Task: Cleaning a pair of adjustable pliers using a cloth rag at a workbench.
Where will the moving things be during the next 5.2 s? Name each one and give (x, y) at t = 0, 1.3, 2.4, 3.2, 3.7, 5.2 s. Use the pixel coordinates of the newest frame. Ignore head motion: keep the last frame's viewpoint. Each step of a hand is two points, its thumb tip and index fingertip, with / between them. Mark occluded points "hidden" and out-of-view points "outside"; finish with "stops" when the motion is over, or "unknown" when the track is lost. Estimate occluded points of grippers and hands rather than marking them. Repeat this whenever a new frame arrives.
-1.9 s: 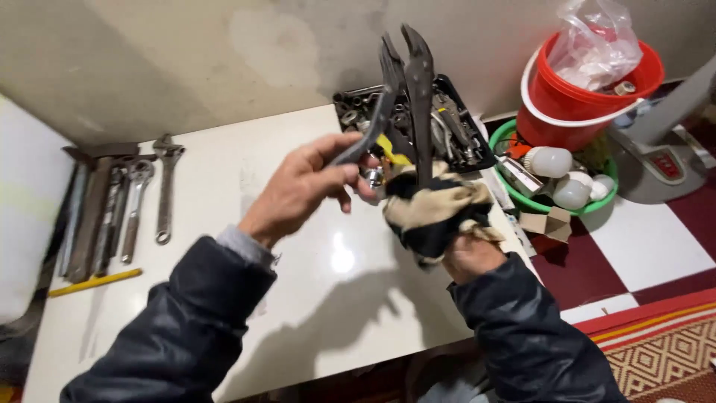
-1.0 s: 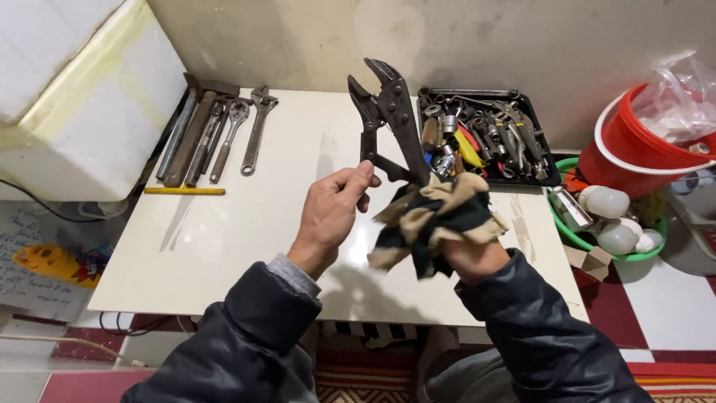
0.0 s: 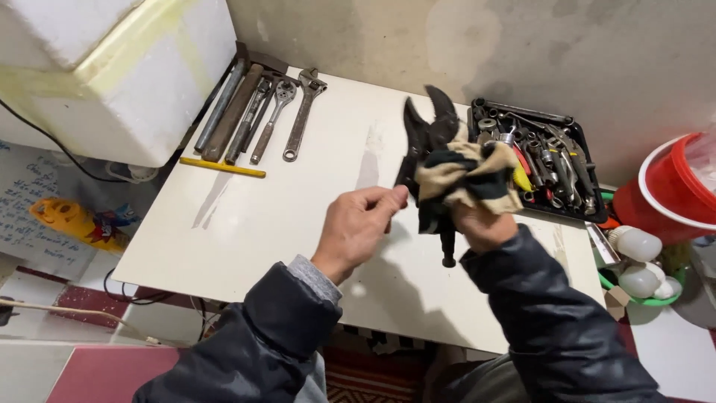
dark metal locking pliers: (431, 162) (479, 199) (480, 210) (486, 221) (485, 243) (484, 216)
black and beige striped rag: (468, 181) (501, 234) (519, 201) (532, 202) (546, 199) (523, 211)
left hand: (401, 185)/(403, 205) (465, 208)/(463, 226) (468, 222)/(460, 238) (474, 230)/(465, 246) (476, 246)/(463, 264) (480, 231)/(468, 248)
right hand: (441, 212)/(455, 181) (487, 248)/(501, 226) (498, 265)/(512, 247) (497, 260)/(507, 243) (499, 256)/(506, 242) (502, 249)/(506, 238)

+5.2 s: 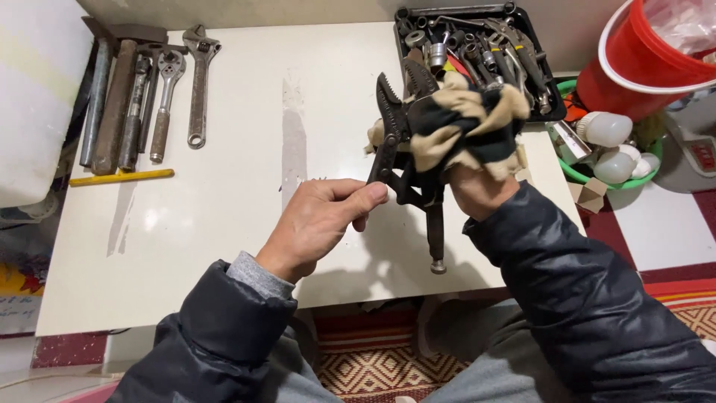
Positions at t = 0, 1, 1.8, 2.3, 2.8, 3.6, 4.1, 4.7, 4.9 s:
dark metal locking pliers: (412, 154) (414, 158) (373, 135) (369, 135) (364, 137) (368, 132) (399, 154) (372, 124) (405, 182)
black and beige striped rag: (464, 132) (466, 115) (446, 175) (397, 189) (501, 97) (388, 165) (409, 145) (395, 195) (423, 133)
left hand: (386, 183)/(384, 205) (391, 185)/(388, 210) (351, 152)/(361, 188) (373, 167)/(361, 201) (356, 160)/(337, 199) (357, 182)/(367, 197) (368, 179)/(369, 222) (334, 193)/(352, 200) (372, 204)/(381, 233)
right hand: (451, 180)/(453, 167) (479, 146)/(481, 130) (444, 173)/(434, 130) (412, 189)/(399, 147) (548, 85)/(549, 53) (403, 161)/(415, 143) (408, 129)/(426, 121) (399, 192)/(417, 160) (410, 134)/(425, 93)

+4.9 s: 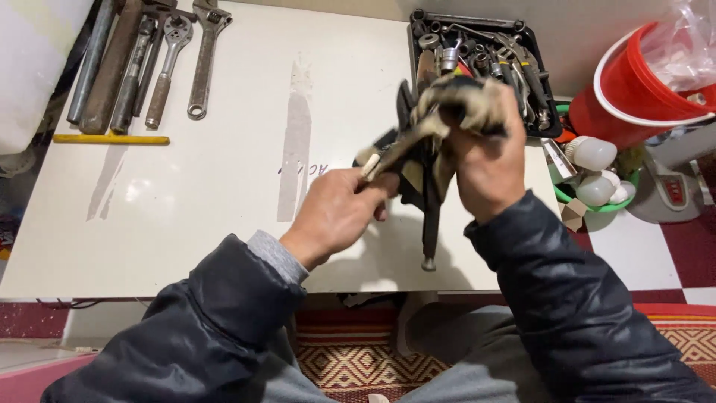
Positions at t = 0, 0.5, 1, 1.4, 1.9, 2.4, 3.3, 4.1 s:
dark metal locking pliers: (423, 168) (431, 168) (431, 180) (417, 158) (425, 168) (425, 174) (425, 143) (410, 117)
black and beige striped rag: (445, 123) (471, 107) (458, 114) (507, 106) (438, 128) (475, 112) (445, 146) (420, 182)
left hand: (389, 185)/(394, 214) (402, 182)/(394, 216) (401, 185)/(394, 216) (387, 171)/(385, 206) (398, 178)/(381, 219) (394, 189)/(369, 225) (394, 162)/(393, 198) (383, 148)/(386, 181)
right hand: (433, 122)/(453, 84) (458, 101)/(439, 101) (449, 100)/(429, 95) (478, 81)/(453, 71) (441, 115)/(460, 114) (518, 75)/(479, 81) (447, 138)/(424, 138) (431, 151)/(427, 153)

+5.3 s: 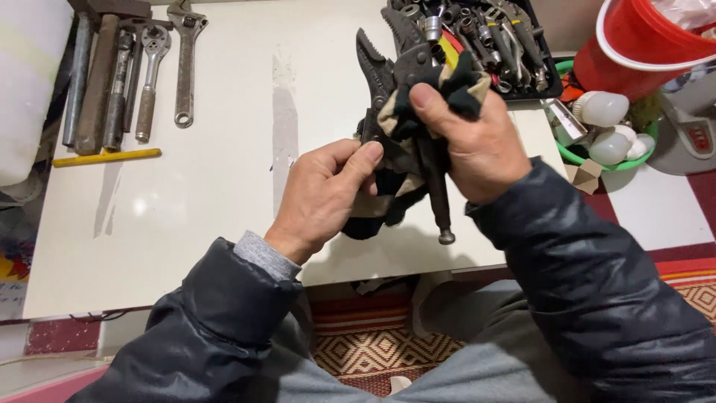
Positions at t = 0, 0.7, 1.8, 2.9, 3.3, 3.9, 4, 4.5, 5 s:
dark metal locking pliers: (405, 112) (364, 78) (361, 85) (390, 133) (392, 127) (394, 135) (391, 133) (399, 132) (404, 137)
black and beige striped rag: (420, 129) (409, 207) (401, 158) (409, 94) (425, 106) (416, 115) (416, 115) (436, 87) (439, 89)
left hand: (381, 147)/(371, 192) (340, 115)/(354, 148) (340, 115)/(352, 151) (370, 148)/(349, 192) (365, 147)/(367, 184) (369, 149)/(355, 191) (369, 152)/(356, 192) (372, 151)/(348, 193) (375, 154)/(354, 196)
right hand: (413, 89)/(433, 121) (421, 117)/(397, 133) (396, 162)/(389, 146) (390, 86)/(385, 86) (405, 104)/(397, 94) (399, 107)/(386, 102) (393, 116)/(385, 107) (414, 76)/(401, 78) (416, 74)/(399, 69)

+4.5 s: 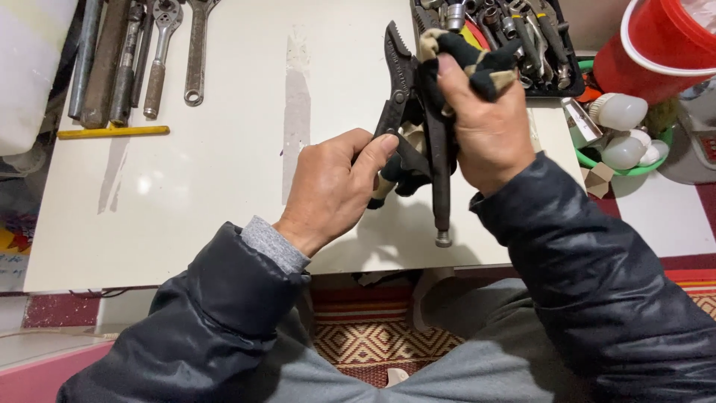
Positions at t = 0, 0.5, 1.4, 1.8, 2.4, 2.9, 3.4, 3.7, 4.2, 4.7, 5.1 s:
dark metal locking pliers: (421, 119) (425, 124) (402, 96) (397, 83) (375, 64) (383, 62) (381, 68) (398, 68) (415, 99) (421, 112) (428, 97)
black and beige striped rag: (464, 73) (467, 75) (417, 148) (422, 151) (430, 186) (429, 151) (454, 132) (394, 61) (410, 84) (421, 74) (469, 88)
left hand: (391, 137)/(363, 180) (394, 140)/(369, 183) (375, 118)/(380, 158) (368, 110)/(375, 147) (347, 97)/(361, 136) (353, 98)/(368, 128) (352, 110)/(364, 130) (378, 131)/(367, 156) (387, 146)/(400, 121) (390, 155)/(380, 178) (391, 148)/(374, 171)
right hand: (442, 59)/(426, 62) (445, 57)/(426, 52) (415, 92)/(401, 109) (395, 122)/(395, 124) (427, 122)/(403, 118) (411, 130)/(411, 129) (443, 83)/(446, 73) (406, 107)/(391, 70) (389, 113)/(387, 76) (422, 73)/(420, 58) (498, 58)/(504, 59)

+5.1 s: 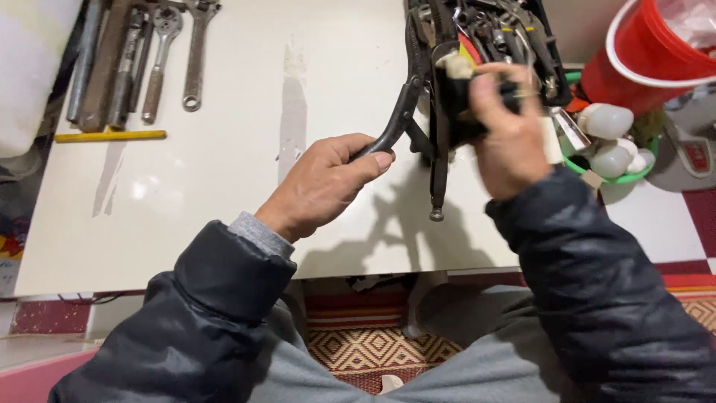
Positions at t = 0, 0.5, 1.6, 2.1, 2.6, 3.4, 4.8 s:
dark metal locking pliers: (425, 106) (445, 93) (405, 85) (390, 105) (381, 94) (427, 130) (402, 95)
black and beige striped rag: (464, 98) (474, 95) (457, 126) (415, 124) (400, 112) (511, 97) (423, 136)
left hand: (389, 155)/(373, 178) (356, 123)/(390, 148) (402, 144)/(392, 176) (404, 173)/(382, 190) (398, 171)/(385, 191) (403, 189)/(370, 209) (410, 169)/(390, 195)
right hand: (492, 71)/(498, 72) (478, 67)/(461, 54) (473, 76)/(471, 61) (382, 116)/(403, 65) (401, 122)/(389, 74) (476, 101)/(485, 71) (433, 108)/(449, 99)

